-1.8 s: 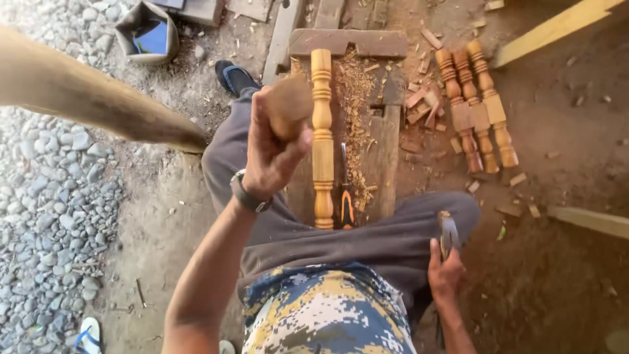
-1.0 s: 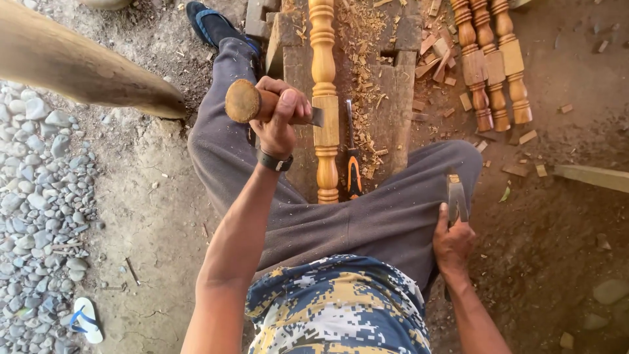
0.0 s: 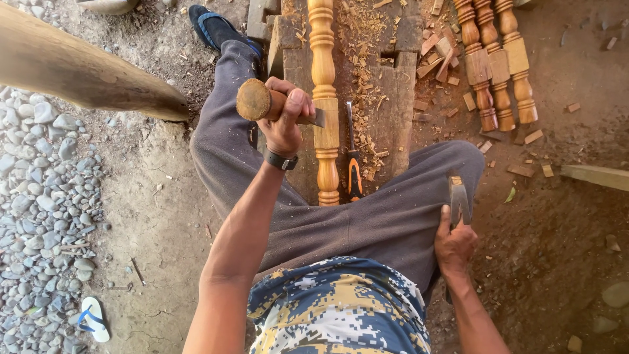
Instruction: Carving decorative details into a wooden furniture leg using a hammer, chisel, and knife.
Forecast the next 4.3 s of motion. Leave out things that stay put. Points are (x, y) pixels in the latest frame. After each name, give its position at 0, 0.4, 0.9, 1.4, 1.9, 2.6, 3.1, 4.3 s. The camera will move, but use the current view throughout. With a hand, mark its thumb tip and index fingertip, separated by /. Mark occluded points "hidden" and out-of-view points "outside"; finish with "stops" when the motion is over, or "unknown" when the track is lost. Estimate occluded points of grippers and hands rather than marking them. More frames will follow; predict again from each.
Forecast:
wide chisel with wooden handle: (279, 106) (295, 106) (295, 112) (294, 113) (293, 113) (319, 107) (315, 111) hidden
claw hammer: (458, 218) (459, 214) (410, 161) (376, 147) (375, 147) (432, 199) (423, 196) (375, 165)
left hand: (297, 91)/(299, 104) (327, 93)/(321, 104) (327, 98)/(320, 106) (307, 116)/(314, 128) (331, 111)/(325, 95) (341, 104)/(333, 116) (341, 109)/(334, 103) (344, 136)/(337, 114)
right hand: (443, 207)/(452, 211) (445, 212)/(450, 208) (400, 186)/(412, 185) (414, 153)/(396, 149) (421, 164)/(409, 150) (432, 221)/(438, 223) (423, 217)/(429, 218) (412, 178)/(424, 175)

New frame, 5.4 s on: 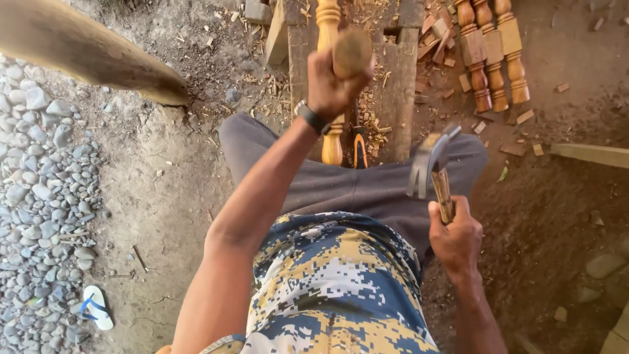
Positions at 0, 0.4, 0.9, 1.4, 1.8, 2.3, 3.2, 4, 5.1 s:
wide chisel with wooden handle: (351, 57) (355, 45) (387, 43) (387, 38) (386, 37) (379, 47) (382, 66) (354, 69) (363, 58)
claw hammer: (441, 187) (440, 199) (429, 191) (434, 192) (434, 191) (430, 194) (512, 150) (418, 97) (443, 130)
left hand: (369, 63)/(358, 60) (361, 5)/(367, 34) (407, 63)/(410, 40) (408, 57)/(405, 34) (408, 54)/(402, 37) (397, 66)/(386, 23) (398, 86)/(393, 70) (376, 81)/(371, 73) (382, 72)/(379, 58)
right hand: (435, 206)/(443, 209) (434, 213)/(438, 214) (432, 208)/(434, 208) (435, 208)/(437, 210) (435, 207)/(437, 210) (434, 213)/(436, 210) (476, 140)/(489, 138) (442, 127)/(448, 120) (441, 155)/(449, 157)

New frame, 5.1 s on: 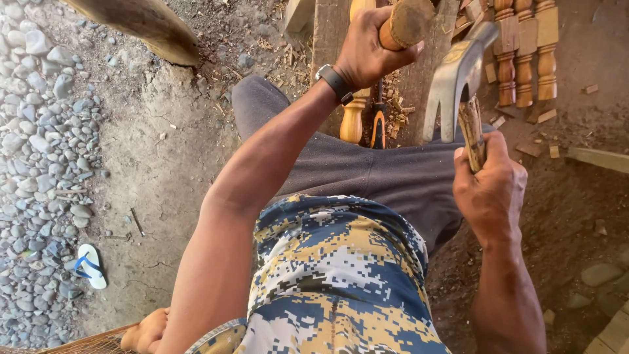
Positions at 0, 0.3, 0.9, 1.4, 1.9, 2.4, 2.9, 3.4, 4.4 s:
wide chisel with wooden handle: (398, 32) (398, 36) (394, 38) (392, 41) (387, 41) (374, 59) (343, 75) (335, 73) (432, 48)
claw hammer: (470, 123) (464, 121) (472, 105) (521, 108) (463, 77) (439, 182) (426, 202) (430, 202) (435, 178)
left hand: (417, 51)/(415, 35) (418, 53)/(417, 40) (413, 60)/(413, 37) (411, 62)/(412, 44) (405, 58)/(402, 54) (355, 73)/(346, 62) (315, 86)/(303, 74) (309, 85)/(295, 72) (411, 87)/(424, 86)
right hand: (463, 149)/(472, 152) (460, 146)/(469, 153) (470, 130)/(482, 133) (504, 107)/(522, 125) (484, 101)/(490, 89) (432, 195)/(445, 204) (414, 203)/(430, 209) (420, 203)/(436, 211) (429, 191)/(442, 199)

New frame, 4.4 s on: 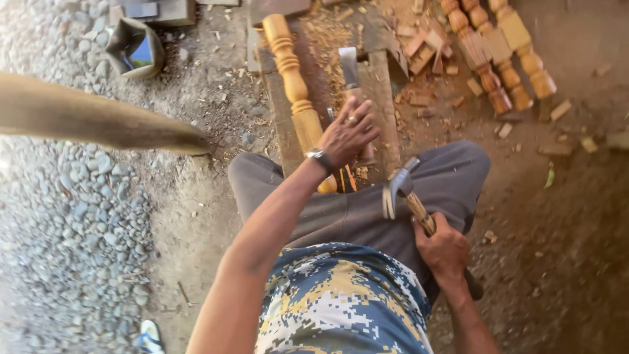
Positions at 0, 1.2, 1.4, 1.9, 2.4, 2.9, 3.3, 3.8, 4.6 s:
wide chisel with wooden handle: (357, 103) (345, 110) stops
claw hammer: (417, 208) (430, 206) (429, 207) (427, 206) (426, 203) (424, 202) (426, 201) (424, 198) (429, 201)
light turned wooden furniture leg: (301, 104) (306, 101) (305, 99) (302, 98) (302, 116) (343, 36) (341, 37) (305, 82) (319, 105)
left hand: (365, 132)/(374, 130) (338, 175)/(321, 176) (335, 175)/(316, 175) (331, 178)/(310, 175) (339, 189)/(331, 175) (346, 128)/(317, 124) (347, 130)/(317, 129) (338, 152)/(323, 147) (346, 161)/(327, 164)
right hand: (413, 223)/(431, 228) (427, 222)/(443, 231) (426, 221)/(442, 230) (423, 219)/(438, 228) (423, 216)/(440, 223) (422, 217)/(435, 220) (425, 216)/(440, 223) stops

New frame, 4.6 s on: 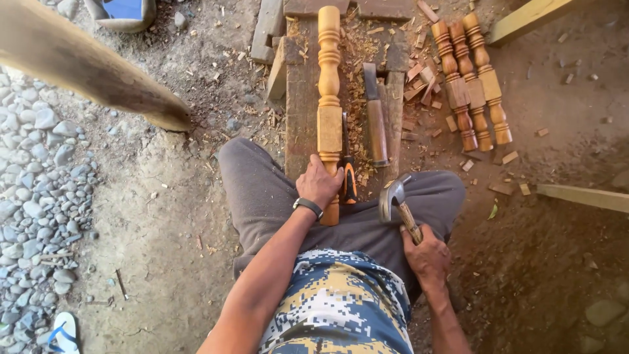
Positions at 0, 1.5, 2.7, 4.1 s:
claw hammer: (407, 218) (340, 248) (392, 234) (412, 233)
light turned wooden furniture leg: (329, 110) (310, 124) (322, 108) (322, 108)
narrow chisel with orange and black handle: (348, 167) (348, 167) (348, 167) (318, 103)
left hand: (341, 168)/(321, 168) (318, 173)/(302, 160) (340, 160)/(332, 150) (343, 105)/(336, 108)
right hand: (402, 231)/(413, 238) (346, 265)/(360, 258) (388, 248)/(397, 252) (404, 241)/(408, 247)

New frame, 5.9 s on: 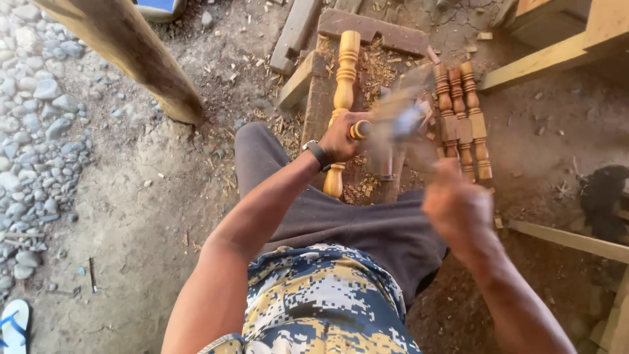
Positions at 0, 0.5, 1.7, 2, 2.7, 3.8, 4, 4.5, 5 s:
claw hammer: (418, 146) (396, 164) (398, 236) (399, 236) (397, 234) (463, 139) (486, 162) (398, 158) (410, 236)
narrow chisel with orange and black handle: (358, 131) (352, 138) (351, 110) (368, 122) (377, 132) (361, 126) (362, 127) (349, 104) (336, 82)
left hand: (374, 141)/(369, 138) (379, 151)/(369, 145) (375, 113)/(363, 118) (390, 130)/(377, 130) (394, 138)/(386, 140) (380, 131)/(369, 135) (380, 134)/(370, 136) (380, 139)/(367, 139) (352, 64)/(349, 76)
right hand: (443, 170)/(434, 181) (411, 195)/(420, 184) (394, 253)/(402, 265) (396, 253)/(404, 265) (395, 251)/(404, 262) (466, 171)/(477, 179) (468, 166)/(473, 182) (424, 188)/(426, 172) (398, 252)/(407, 260)

